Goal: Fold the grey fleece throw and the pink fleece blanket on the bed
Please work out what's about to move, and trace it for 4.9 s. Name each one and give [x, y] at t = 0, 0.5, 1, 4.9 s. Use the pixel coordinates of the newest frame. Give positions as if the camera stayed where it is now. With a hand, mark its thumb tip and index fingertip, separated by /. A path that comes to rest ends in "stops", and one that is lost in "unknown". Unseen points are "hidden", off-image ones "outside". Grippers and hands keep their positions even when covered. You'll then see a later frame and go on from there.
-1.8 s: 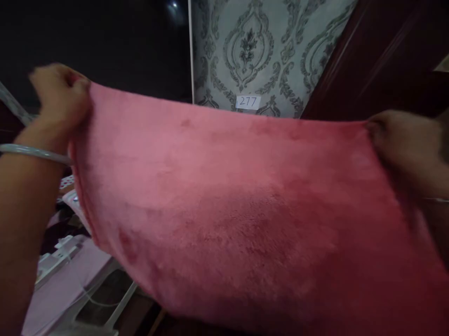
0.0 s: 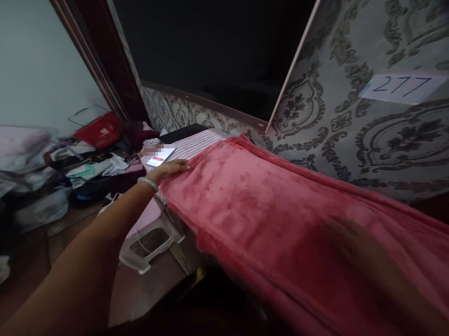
pink fleece blanket: [302, 229] [327, 260] [321, 261] [298, 240]
left hand: [195, 169]/[194, 166] [184, 183]/[182, 184] unknown

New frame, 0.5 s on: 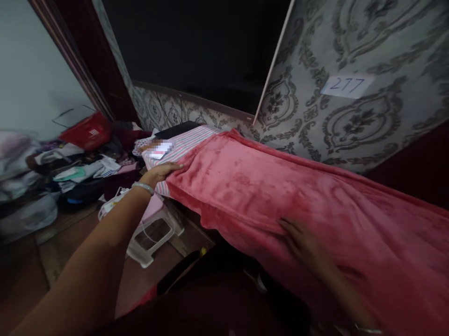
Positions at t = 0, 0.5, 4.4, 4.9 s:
pink fleece blanket: [302, 210] [297, 211] [283, 206] [298, 215]
right hand: [288, 234]/[278, 223] [362, 186]/[352, 177] [375, 272]/[356, 254] unknown

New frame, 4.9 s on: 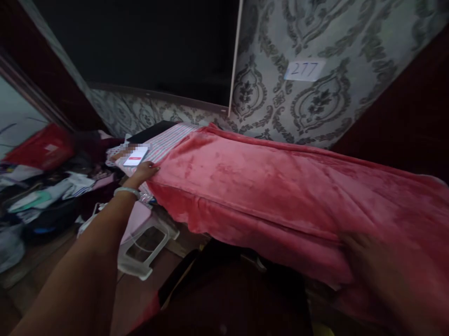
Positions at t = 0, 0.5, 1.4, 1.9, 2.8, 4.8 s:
pink fleece blanket: [281, 196] [283, 194] [283, 193] [286, 193] [270, 190] [253, 171]
left hand: [159, 169]/[155, 168] [160, 168]/[155, 169] [158, 167]/[155, 170] [158, 167]/[156, 169] [223, 206]/[227, 201] [193, 137]/[189, 142]

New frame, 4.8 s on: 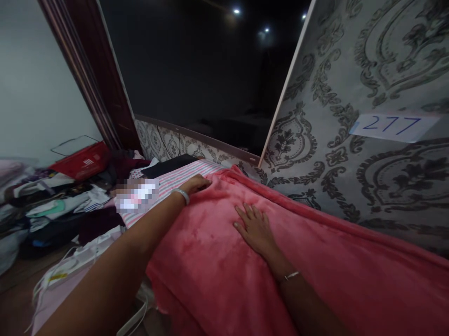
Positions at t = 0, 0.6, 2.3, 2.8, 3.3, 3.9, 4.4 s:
pink fleece blanket: [295, 261] [294, 260] [291, 268] [336, 311] outside outside outside
left hand: [213, 181]/[207, 186] [210, 174]/[205, 177] unknown
right hand: [235, 223]/[236, 208] [234, 223]/[235, 207] [291, 290]/[286, 273] unknown

